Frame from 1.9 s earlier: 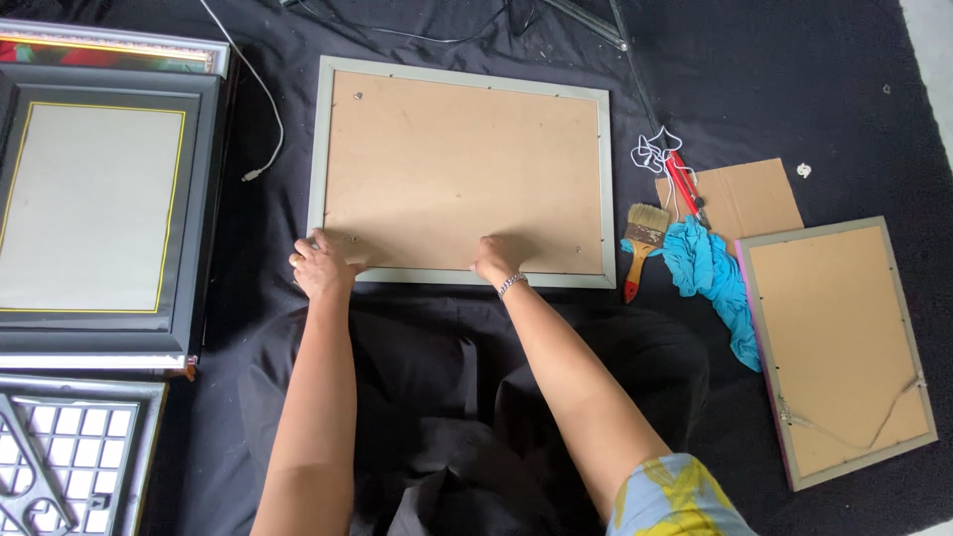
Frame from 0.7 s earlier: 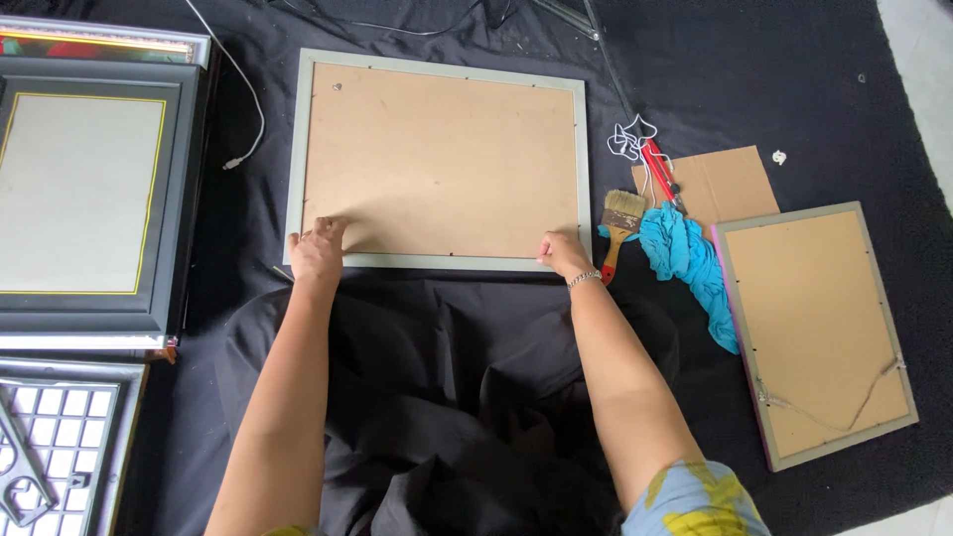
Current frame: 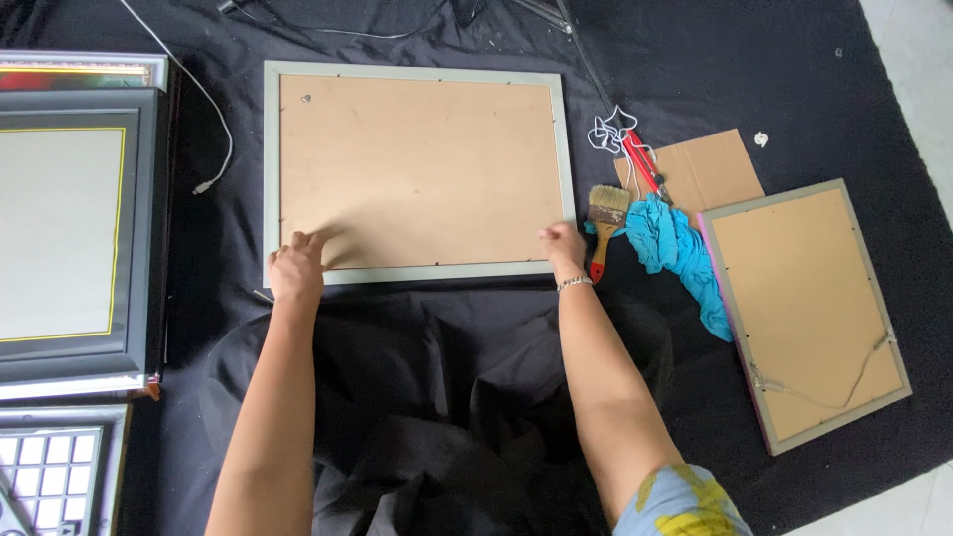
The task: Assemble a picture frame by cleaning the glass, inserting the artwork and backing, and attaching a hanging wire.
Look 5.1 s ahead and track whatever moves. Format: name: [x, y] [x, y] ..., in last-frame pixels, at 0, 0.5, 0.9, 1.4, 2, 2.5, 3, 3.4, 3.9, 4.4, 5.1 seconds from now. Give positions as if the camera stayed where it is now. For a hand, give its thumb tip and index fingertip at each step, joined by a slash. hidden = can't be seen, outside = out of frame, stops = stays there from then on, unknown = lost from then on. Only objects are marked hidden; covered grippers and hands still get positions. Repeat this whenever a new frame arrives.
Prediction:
left hand: [321, 268]/[327, 241] [315, 237]/[275, 212] [262, 247]/[267, 240] [301, 234]/[280, 228] [302, 232]/[280, 220] [338, 196]/[308, 171] [322, 170]/[287, 141] [302, 154]/[276, 127] [304, 142]/[290, 129] [340, 110]/[335, 93] [342, 105]/[340, 102]
right hand: [539, 231]/[546, 232] [559, 234]/[572, 230] [557, 233]/[571, 229] [557, 231]/[572, 221] [553, 220]/[556, 212] [554, 150]/[557, 148] [553, 142]/[561, 138] [555, 144]/[560, 137] [552, 144]/[565, 124] [551, 141]/[555, 124] [552, 139]/[553, 125]

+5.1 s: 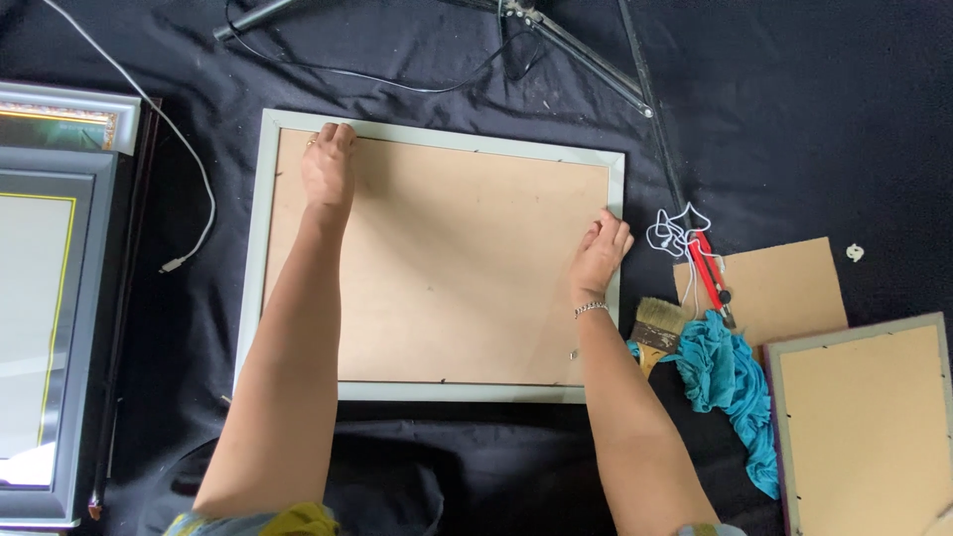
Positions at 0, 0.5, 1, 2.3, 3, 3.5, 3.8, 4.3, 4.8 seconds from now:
white hanging string: [676, 232] [676, 232] [676, 232] [676, 232] [676, 232] [676, 232] [676, 232] [676, 232] [682, 205]
left hand: [351, 144]/[348, 142] [459, 157]/[467, 147] [456, 161]/[463, 161] [471, 292]/[457, 244] [259, 335]/[232, 322] [258, 341]/[230, 330] [389, 343]/[365, 310] [443, 348]/[425, 308] [444, 356]/[426, 315]
right hand: [596, 226]/[600, 212] [594, 225]/[597, 212] [596, 226]/[598, 213] [597, 243]/[600, 224] [589, 348]/[609, 327] [576, 370]/[607, 341] [576, 330]/[586, 316] [634, 252]/[650, 243] [656, 205]/[663, 200]

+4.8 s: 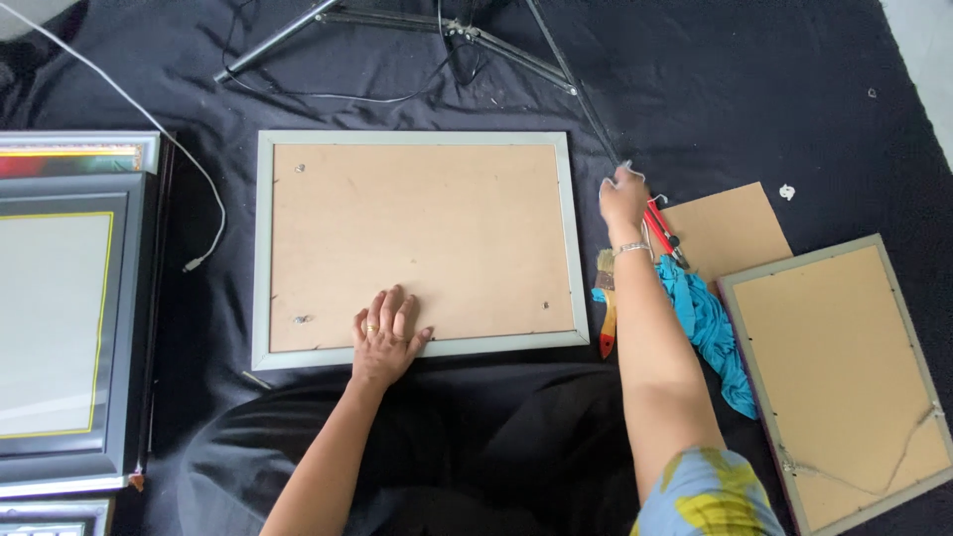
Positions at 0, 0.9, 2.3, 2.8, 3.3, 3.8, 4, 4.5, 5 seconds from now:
white hanging string: [624, 176] [540, 262] [267, 204] [258, 228] [283, 245] [388, 180] [395, 173] [370, 188] [385, 179]
left hand: [430, 331]/[411, 298] [389, 321]/[399, 324] [270, 303]/[267, 298] [286, 319]/[293, 325] [305, 315]/[307, 310] [319, 308]/[314, 306] [322, 307]/[321, 306] [310, 311]/[313, 306] [328, 316]/[326, 308]
right hand: [603, 180]/[610, 176] [439, 307]/[430, 316] [360, 219]/[381, 202] [292, 332]/[291, 334] [366, 312]/[377, 318] [342, 295]/[347, 288] [337, 302]/[347, 297] [345, 325]/[331, 321] [352, 327]/[353, 327]

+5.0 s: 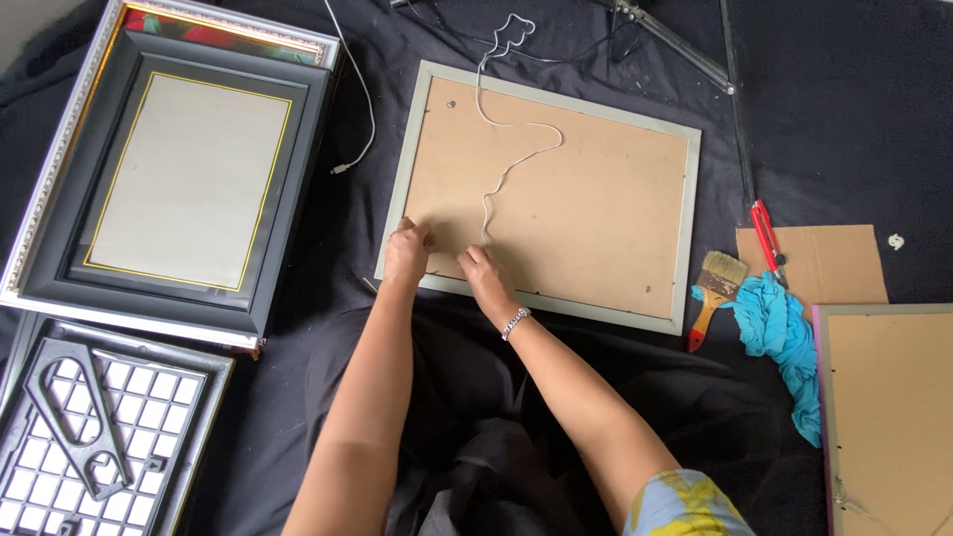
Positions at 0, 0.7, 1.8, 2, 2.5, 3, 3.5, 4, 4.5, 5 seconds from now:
white hanging string: [545, 128] [545, 128] [546, 126] [548, 126] [544, 126] [544, 121] [544, 120] [544, 120] [541, 119] [496, 130]
left hand: [429, 250]/[429, 242] [431, 245]/[417, 234] [423, 236]/[420, 236] [423, 234]/[420, 235] [424, 235]/[421, 232] [422, 236]/[425, 232] [420, 234]/[422, 230] [425, 236]/[420, 232] [430, 239]/[418, 247] [419, 229]/[427, 202]
right hand: [459, 263]/[460, 263] [460, 263]/[465, 261] [462, 262]/[465, 257] [463, 262]/[466, 256] [466, 260]/[465, 258] [438, 223]/[437, 221] [435, 223]/[430, 222] [435, 224]/[428, 221] [442, 217]/[431, 207] [448, 197]/[439, 196]

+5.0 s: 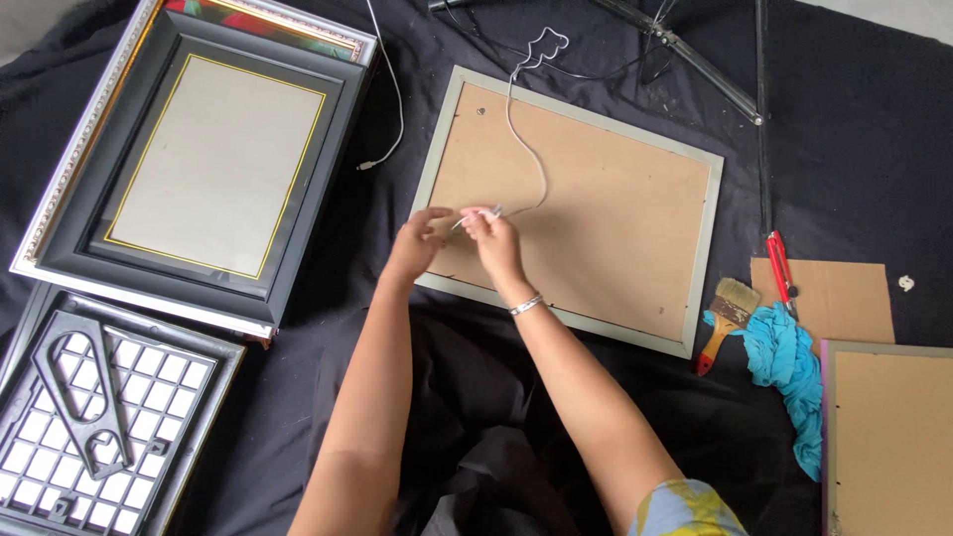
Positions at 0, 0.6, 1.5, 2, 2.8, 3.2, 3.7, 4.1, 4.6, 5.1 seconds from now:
white hanging string: [527, 149] [508, 173] [504, 162] [499, 163] [494, 155] [490, 153] [484, 151] [473, 158] [477, 154] [486, 153]
left hand: [440, 241]/[451, 214] [451, 241]/[448, 233] [450, 254]/[448, 248] [460, 241]/[454, 234] [461, 235]/[460, 231] [458, 228]/[456, 227] [456, 230]/[452, 226] [445, 224]/[440, 222] [450, 223]/[445, 222] [450, 222]/[448, 220]
right hand: [473, 212]/[464, 209] [592, 213]/[589, 208] [474, 238]/[468, 215] [488, 268]/[485, 267] [467, 231]/[466, 227] [461, 209]/[461, 211] [464, 206]/[462, 207] [475, 222]/[473, 217] [476, 199]/[472, 198] [455, 219]/[457, 214]

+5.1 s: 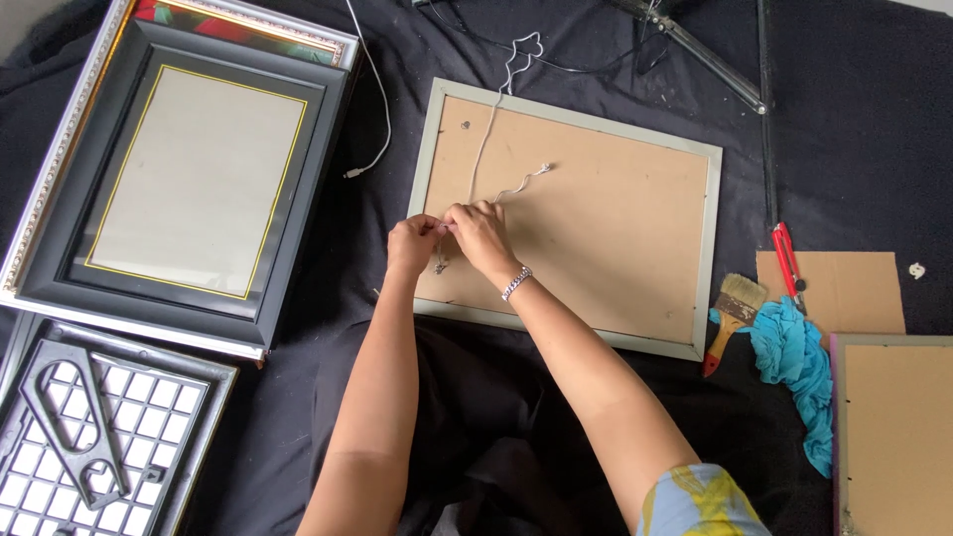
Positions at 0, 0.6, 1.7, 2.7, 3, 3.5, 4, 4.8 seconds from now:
white hanging string: [479, 158] [487, 156] [488, 152] [477, 153] [472, 158] [463, 161] [455, 160] [450, 163]
right hand: [450, 227]/[452, 222] [447, 221]/[452, 222] [442, 220]/[447, 220] [447, 206]/[452, 209] [459, 222]/[463, 221] [444, 231]/[444, 227] [441, 237]/[442, 235] [416, 253]/[429, 239]

